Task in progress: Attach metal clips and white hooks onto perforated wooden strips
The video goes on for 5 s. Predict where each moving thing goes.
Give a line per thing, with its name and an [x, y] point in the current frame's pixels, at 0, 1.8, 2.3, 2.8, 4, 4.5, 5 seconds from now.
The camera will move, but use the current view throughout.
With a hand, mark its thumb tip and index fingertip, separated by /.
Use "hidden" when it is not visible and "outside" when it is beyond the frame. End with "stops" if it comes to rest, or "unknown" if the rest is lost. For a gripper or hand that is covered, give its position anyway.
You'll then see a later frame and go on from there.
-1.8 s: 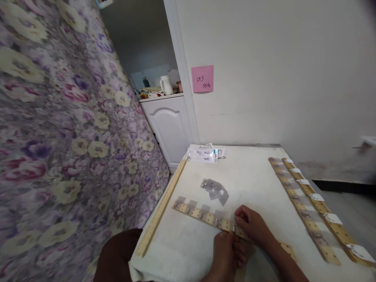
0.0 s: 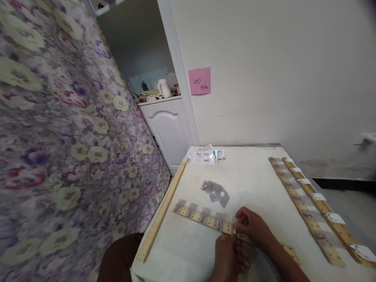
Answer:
perforated wooden strip with clear hooks: [229, 229] [210, 221] [207, 216] [204, 214] stops
clear adhesive pad with metal hook: [236, 228] [201, 220] stops
clear adhesive pad with metal hook: [223, 198] [223, 198] [223, 198] [223, 198] [223, 198] [225, 198] [231, 217]
right hand: [237, 226]/[238, 220] [223, 246]/[226, 247] [217, 241]/[219, 243] [212, 240]/[214, 241] [226, 212]/[224, 209] [228, 199]/[228, 203] [231, 210]/[232, 208]

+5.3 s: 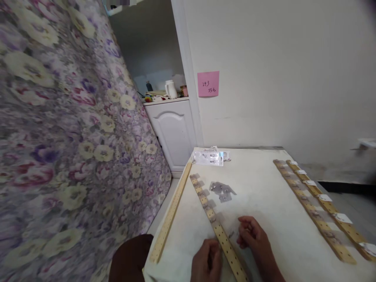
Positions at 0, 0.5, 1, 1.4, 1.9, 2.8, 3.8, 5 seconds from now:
clear adhesive pad with metal hook: [234, 231] [225, 237] stops
left hand: [218, 248]/[219, 250] [221, 250]/[220, 247] [219, 251]/[219, 245] [216, 244]/[220, 246] [217, 241]/[219, 248] [218, 239]/[219, 246] stops
right hand: [239, 226]/[239, 222] [233, 235]/[232, 229] [232, 235]/[230, 230] [231, 235]/[229, 230] [232, 234]/[228, 226] [231, 235]/[229, 227] [231, 235]/[229, 226] [228, 235]/[228, 228]

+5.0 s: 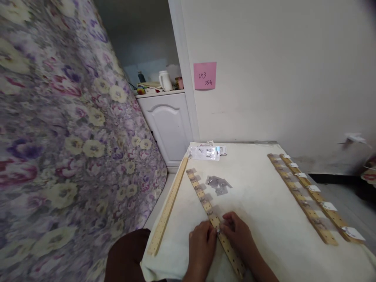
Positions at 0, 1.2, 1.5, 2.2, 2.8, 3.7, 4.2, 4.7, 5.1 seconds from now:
clear adhesive pad with metal hook: [222, 190] [220, 190] [220, 190] [226, 228] [227, 236] [235, 248] stops
left hand: [212, 228]/[214, 235] [205, 222]/[206, 232] unknown
right hand: [224, 226]/[224, 219] [228, 189]/[226, 191] [228, 192]/[228, 195] [241, 239]/[234, 235] [243, 239]/[235, 236] [243, 245]/[238, 239] stops

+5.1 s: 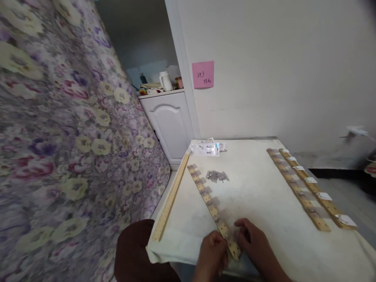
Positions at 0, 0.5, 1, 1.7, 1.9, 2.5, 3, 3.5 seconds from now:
right hand: [239, 233]/[236, 227] [240, 233]/[236, 227] [239, 233]/[236, 227] [237, 234]/[233, 226] [236, 233]/[234, 226] [234, 232]/[234, 228] [233, 233]/[232, 223] [251, 234]/[250, 234]

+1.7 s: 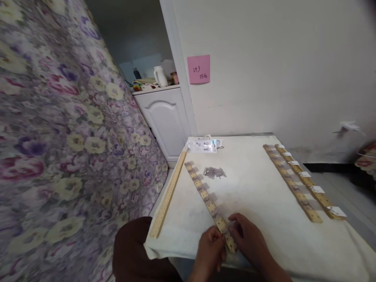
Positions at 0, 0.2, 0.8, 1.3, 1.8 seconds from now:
right hand: [234, 228]/[230, 221] [233, 228]/[231, 221] [231, 227]/[231, 223] [230, 228]/[229, 219] [248, 228]/[246, 228]

